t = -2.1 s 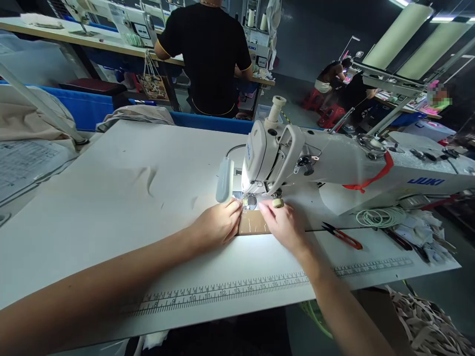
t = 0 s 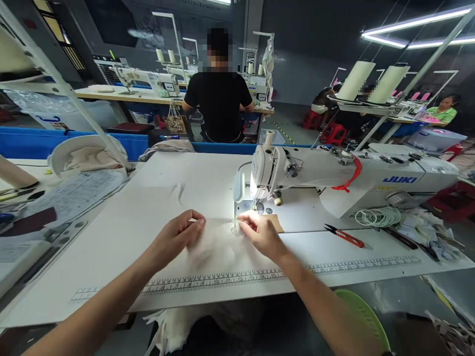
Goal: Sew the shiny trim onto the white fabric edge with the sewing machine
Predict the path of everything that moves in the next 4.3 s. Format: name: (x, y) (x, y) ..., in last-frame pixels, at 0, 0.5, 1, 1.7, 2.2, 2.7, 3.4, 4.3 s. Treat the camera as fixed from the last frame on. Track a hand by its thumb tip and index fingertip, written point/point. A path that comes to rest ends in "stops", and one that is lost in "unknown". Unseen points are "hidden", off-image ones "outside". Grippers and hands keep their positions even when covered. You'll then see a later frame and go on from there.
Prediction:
sheer pale fabric piece: (186, 237) (162, 245) (159, 250) (193, 225) (189, 225) (189, 225) (187, 230) (185, 232)
left hand: (208, 220)/(205, 230) (179, 213)/(184, 214) (168, 202)/(168, 204) (251, 216)/(242, 221) (250, 216)/(245, 218) (249, 216)/(245, 219) (248, 234)/(253, 227) (252, 226)/(254, 223)
right hand: (244, 221)/(238, 223) (260, 220)/(255, 222) (265, 230)/(256, 230) (254, 229)/(253, 224) (263, 224)/(259, 226) (262, 225)/(256, 222) (260, 226)/(254, 222) (270, 215)/(265, 216)

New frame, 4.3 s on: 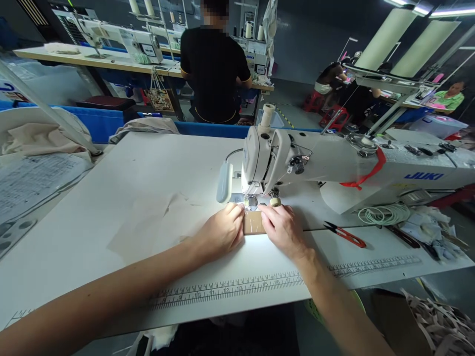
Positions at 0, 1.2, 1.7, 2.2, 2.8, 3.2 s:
sheer pale fabric piece: (163, 232) (164, 229) (161, 221) (141, 346) hidden hidden
bundle of cream fabric pieces: (163, 343) (163, 343) (163, 343) (177, 324) (185, 314) (188, 316)
left hand: (244, 224)/(246, 219) (244, 220)/(245, 216) (227, 198)/(230, 196) (121, 317)/(103, 325) (165, 313)/(171, 301) (170, 324)/(171, 313)
right hand: (265, 211)/(258, 211) (266, 198)/(269, 213) (246, 221)/(242, 219) outside (234, 298)/(236, 300) (226, 310)/(228, 306)

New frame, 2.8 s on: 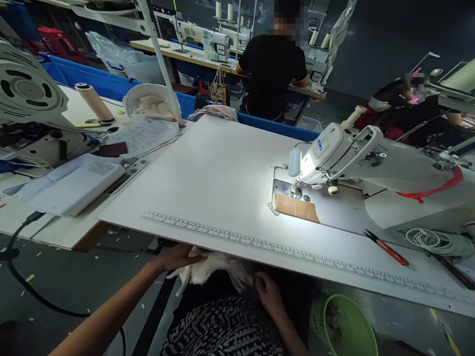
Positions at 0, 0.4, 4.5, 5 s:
left hand: (205, 258)/(205, 254) (206, 269)/(204, 263) unknown

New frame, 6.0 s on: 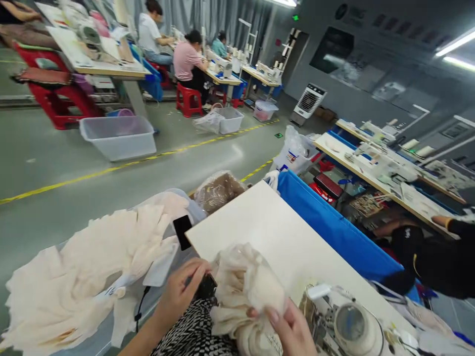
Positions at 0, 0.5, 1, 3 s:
bundle of cream fabric pieces: (246, 295) (275, 322) (283, 294) (253, 224)
left hand: (202, 264)/(211, 270) (279, 264)/(297, 305) (298, 252)/(296, 248) (261, 206)/(254, 208)
right hand: (273, 304)/(258, 292) (296, 335)/(275, 314) (294, 332)/(277, 322) (240, 247)/(237, 242)

